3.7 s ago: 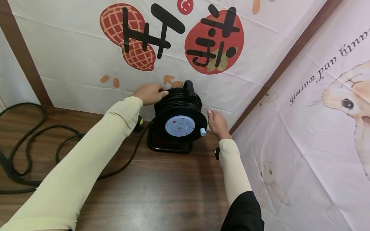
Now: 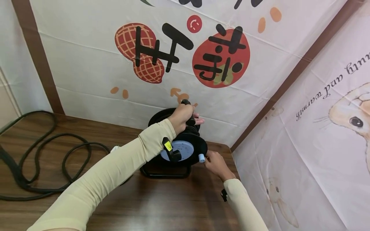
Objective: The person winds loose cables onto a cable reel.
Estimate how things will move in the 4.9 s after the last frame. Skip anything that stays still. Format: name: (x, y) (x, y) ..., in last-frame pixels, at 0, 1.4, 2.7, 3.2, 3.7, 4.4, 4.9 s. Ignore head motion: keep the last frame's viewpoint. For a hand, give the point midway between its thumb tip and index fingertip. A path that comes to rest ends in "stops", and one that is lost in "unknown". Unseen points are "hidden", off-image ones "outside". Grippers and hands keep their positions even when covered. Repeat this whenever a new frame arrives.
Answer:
black cable reel: (177, 142) (176, 149) (174, 153) (172, 151) stops
left hand: (185, 106) (185, 115) (182, 116) (168, 115) (149, 122) (136, 149) (130, 166)
right hand: (198, 159) (196, 165) (195, 170) (193, 173) stops

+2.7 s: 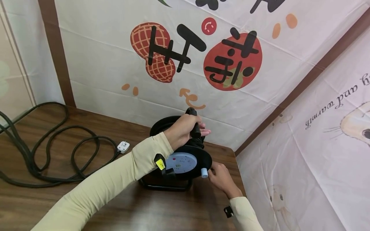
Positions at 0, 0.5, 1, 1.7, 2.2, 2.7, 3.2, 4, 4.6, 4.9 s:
left hand: (192, 117) (178, 115) (158, 121) (143, 146) (137, 162) (133, 162) (133, 163) (135, 161) (136, 157) (134, 156)
right hand: (201, 170) (198, 174) (199, 174) (196, 174) (197, 173) (197, 174) (187, 182) (168, 184) (160, 181) (159, 182)

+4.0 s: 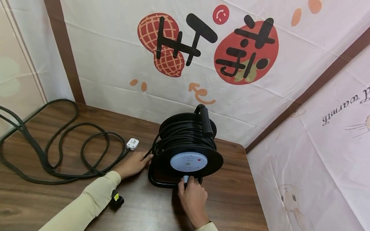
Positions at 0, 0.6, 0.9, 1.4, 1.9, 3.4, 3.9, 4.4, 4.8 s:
black cable with white plug: (82, 151) (87, 149) (85, 149) (85, 150) (85, 151) (81, 150) (84, 152) (66, 153) (64, 153)
left hand: (144, 158) (146, 154) (144, 153) (144, 154) (145, 151) (126, 162) (135, 156) (127, 155) (129, 155)
right hand: (178, 182) (171, 179) (169, 179) (167, 180) (162, 180) (164, 180) (156, 179) (149, 170) (156, 162)

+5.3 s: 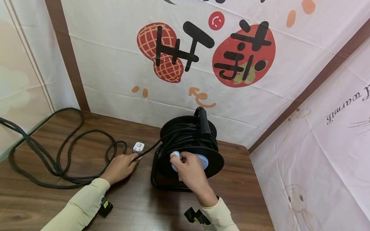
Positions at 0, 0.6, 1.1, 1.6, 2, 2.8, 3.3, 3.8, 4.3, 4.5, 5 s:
left hand: (132, 161) (132, 160) (132, 160) (131, 159) (128, 156) (129, 157) (129, 156) (133, 153) (131, 149) (130, 149) (130, 146)
right hand: (166, 161) (175, 159) (182, 158) (193, 157) (200, 157) (201, 157) (200, 158) (204, 158) (205, 159) stops

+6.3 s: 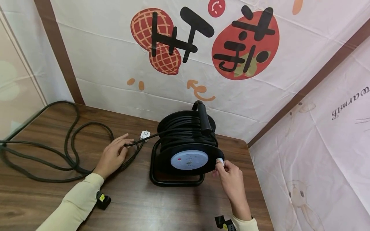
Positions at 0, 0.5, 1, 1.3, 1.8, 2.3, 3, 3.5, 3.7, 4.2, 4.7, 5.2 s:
black cable with white plug: (74, 151) (74, 151) (75, 152) (75, 152) (75, 153) (76, 152) (79, 151) (79, 151) (80, 151) (81, 151) (84, 150) (82, 155)
left hand: (123, 145) (132, 145) (139, 148) (142, 150) (141, 151) (137, 157) (138, 157) (137, 157) (138, 158) (141, 154) (137, 156) (133, 157)
right hand: (209, 165) (205, 172) (196, 179) (192, 180) (183, 181) (178, 182) (169, 183) (167, 184) (168, 184) (164, 183) (158, 182) (147, 178)

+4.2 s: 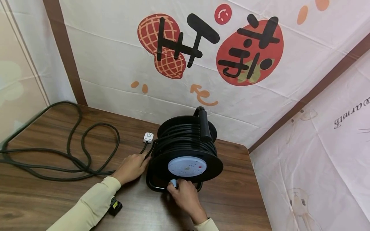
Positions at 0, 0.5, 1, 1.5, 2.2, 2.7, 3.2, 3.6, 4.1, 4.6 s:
black cable with white plug: (84, 152) (86, 152) (85, 156) (83, 161) (79, 159) (78, 159) stops
left hand: (143, 157) (139, 158) (135, 159) (133, 160) (127, 154) (123, 154) (120, 154) stops
right hand: (166, 187) (160, 186) (150, 182) (146, 174) (155, 164) (163, 162) (175, 161) (180, 163) (182, 163) (181, 159)

